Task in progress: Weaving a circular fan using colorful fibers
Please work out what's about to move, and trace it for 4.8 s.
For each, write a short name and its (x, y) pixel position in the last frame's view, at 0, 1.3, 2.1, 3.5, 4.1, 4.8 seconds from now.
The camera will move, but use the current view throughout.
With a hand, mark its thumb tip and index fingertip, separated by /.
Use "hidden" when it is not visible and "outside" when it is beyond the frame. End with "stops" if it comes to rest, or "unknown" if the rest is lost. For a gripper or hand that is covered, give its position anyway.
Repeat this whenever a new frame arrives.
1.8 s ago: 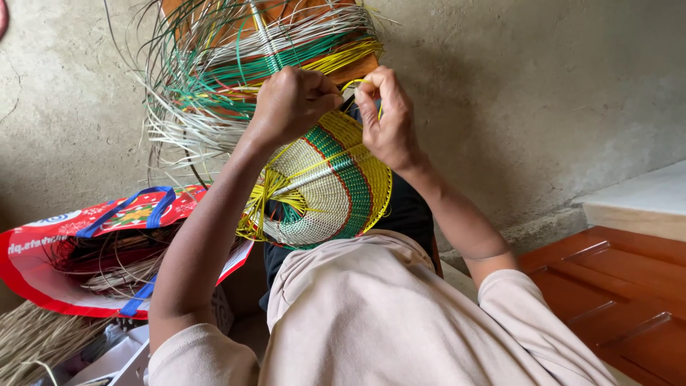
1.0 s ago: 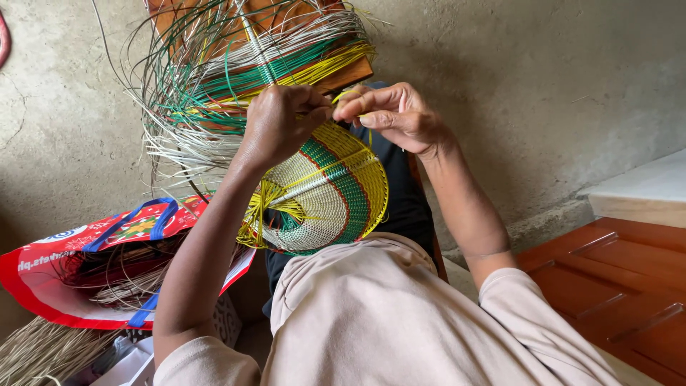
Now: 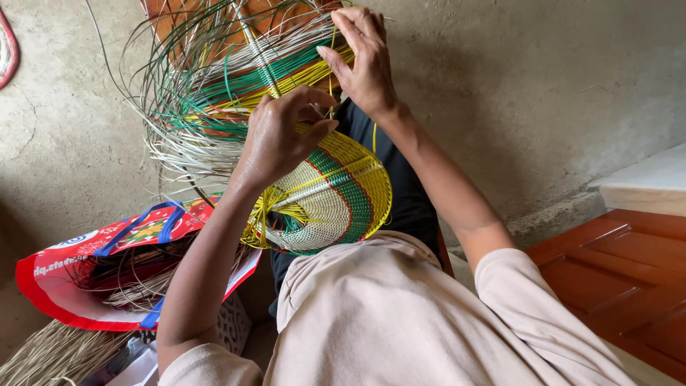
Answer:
circular woven fan with yellow, green and white fibers: (316, 193) (328, 200) (297, 183) (331, 97) (326, 115) (300, 140)
left hand: (331, 128)/(330, 108) (341, 149)/(344, 137) (222, 190)/(190, 189) (291, 187)/(262, 170) (252, 181)/(210, 168) (335, 196)/(338, 188)
right hand: (318, 50)/(328, 16) (342, 64)/(358, 95) (410, 125)/(408, 122) (448, 87)/(430, 81) (408, 108)/(411, 94) (385, 192)/(396, 194)

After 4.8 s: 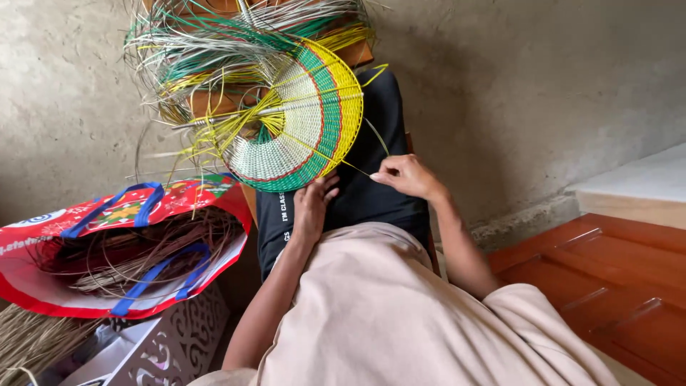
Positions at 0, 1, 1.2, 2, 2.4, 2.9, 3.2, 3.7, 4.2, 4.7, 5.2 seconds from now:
circular woven fan with yellow, green and white fibers: (292, 118) (288, 120) (286, 120) (292, 122) (311, 141) (321, 128) (320, 128) (320, 123) (320, 120) stops
left hand: (324, 178)/(328, 171) (317, 176)/(326, 174) (315, 175)/(325, 173) (309, 194)/(318, 200) (269, 217)/(273, 223) (289, 181)/(293, 179) (287, 180)/(288, 168) (288, 176)/(289, 164) (289, 171)/(292, 162) (291, 169)/(293, 160) (291, 162)/(293, 151)
right hand: (375, 178)/(385, 181) (333, 158)/(335, 155) (343, 162)/(350, 155) (358, 162)/(360, 165) (413, 111)/(412, 120) (333, 197)/(331, 188) (327, 192)/(324, 190) (327, 191)/(333, 191) (327, 191)/(334, 192) (330, 186)/(334, 187) (332, 173)/(331, 166)

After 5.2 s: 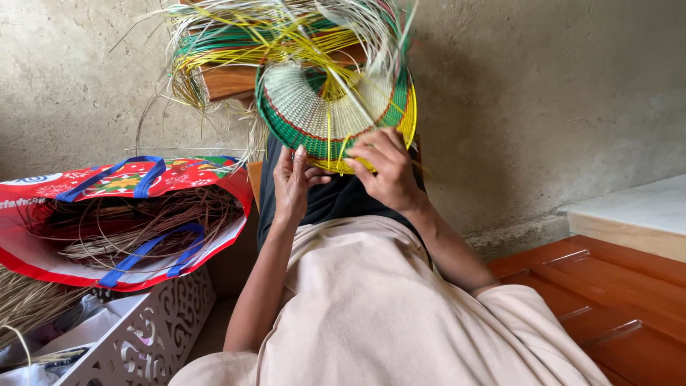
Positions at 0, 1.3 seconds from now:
left hand: (300, 150)/(301, 139) (336, 160)/(341, 162)
right hand: (342, 163)/(342, 155) (375, 170)/(376, 174)

